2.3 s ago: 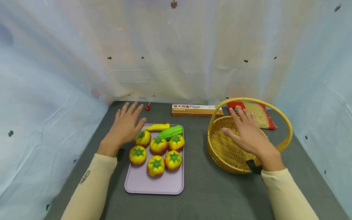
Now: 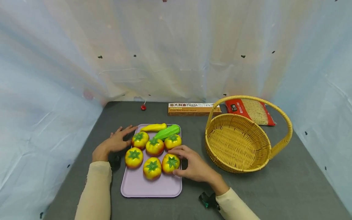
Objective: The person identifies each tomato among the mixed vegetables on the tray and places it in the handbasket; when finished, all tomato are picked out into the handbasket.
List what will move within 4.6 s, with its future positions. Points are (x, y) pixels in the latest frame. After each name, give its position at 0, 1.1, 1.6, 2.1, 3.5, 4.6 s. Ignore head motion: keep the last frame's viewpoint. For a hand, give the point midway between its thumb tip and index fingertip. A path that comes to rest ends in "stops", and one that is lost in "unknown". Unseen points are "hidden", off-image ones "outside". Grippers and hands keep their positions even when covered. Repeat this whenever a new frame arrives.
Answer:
yellow-red tomato: (171, 163) (175, 162) (215, 142) (217, 142) (207, 145) (207, 145)
right hand: (168, 164) (174, 161) (215, 142) (217, 141) (170, 135) (171, 142)

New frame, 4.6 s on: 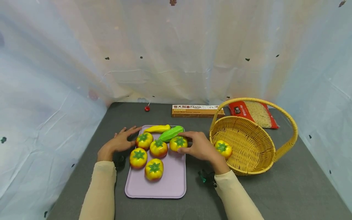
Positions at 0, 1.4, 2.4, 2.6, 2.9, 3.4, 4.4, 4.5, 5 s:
yellow-red tomato: (178, 144) (239, 158) (226, 154) stops
yellow-red tomato: (154, 169) (154, 169) (154, 169) (154, 169) (154, 169) (154, 169) (155, 173) (161, 171) (214, 160)
right hand: (176, 143) (237, 156) (227, 149) (218, 150) (193, 155) (154, 165) (154, 172) (161, 170) (216, 158)

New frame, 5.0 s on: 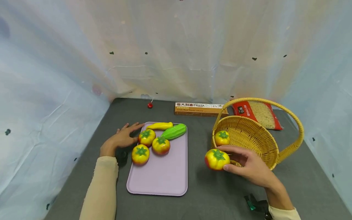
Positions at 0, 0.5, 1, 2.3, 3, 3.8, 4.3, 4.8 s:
yellow-red tomato: (217, 159) (250, 157) (243, 159) (235, 157) stops
right hand: (219, 158) (252, 155) (244, 157) (232, 148) (180, 140) (161, 142) (158, 148) (157, 149)

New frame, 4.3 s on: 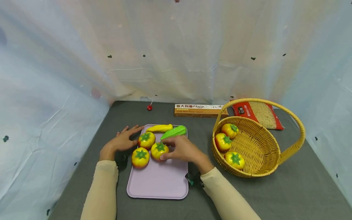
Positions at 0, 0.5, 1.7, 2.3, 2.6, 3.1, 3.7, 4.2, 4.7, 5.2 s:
yellow-red tomato: (160, 152) (159, 152) (230, 151) (256, 163) (245, 162) (238, 164) stops
yellow-red tomato: (140, 158) (140, 158) (140, 158) (140, 158) (140, 158) (140, 158) (140, 158) (140, 158) (140, 159) (139, 165)
right hand: (158, 151) (157, 152) (232, 150) (254, 161) (244, 160) (243, 158) (213, 148) (163, 150) (142, 159) (135, 164)

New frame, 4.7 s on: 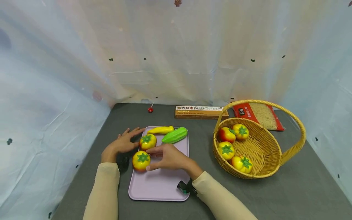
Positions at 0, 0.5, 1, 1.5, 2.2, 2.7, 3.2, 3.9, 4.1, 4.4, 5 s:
yellow-red tomato: (141, 161) (141, 167) (145, 167) (175, 156) (247, 153) (262, 161) (252, 164) stops
right hand: (144, 161) (136, 166) (142, 167) (174, 155) (246, 152) (258, 159) (249, 161) (252, 157) (250, 153) (239, 143) (186, 136)

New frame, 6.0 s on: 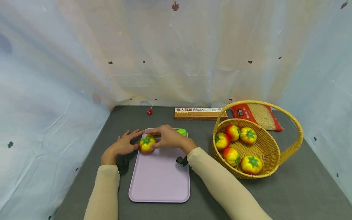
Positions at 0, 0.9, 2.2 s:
yellow-red tomato: (147, 144) (147, 145) (243, 138)
right hand: (146, 141) (145, 144) (244, 138)

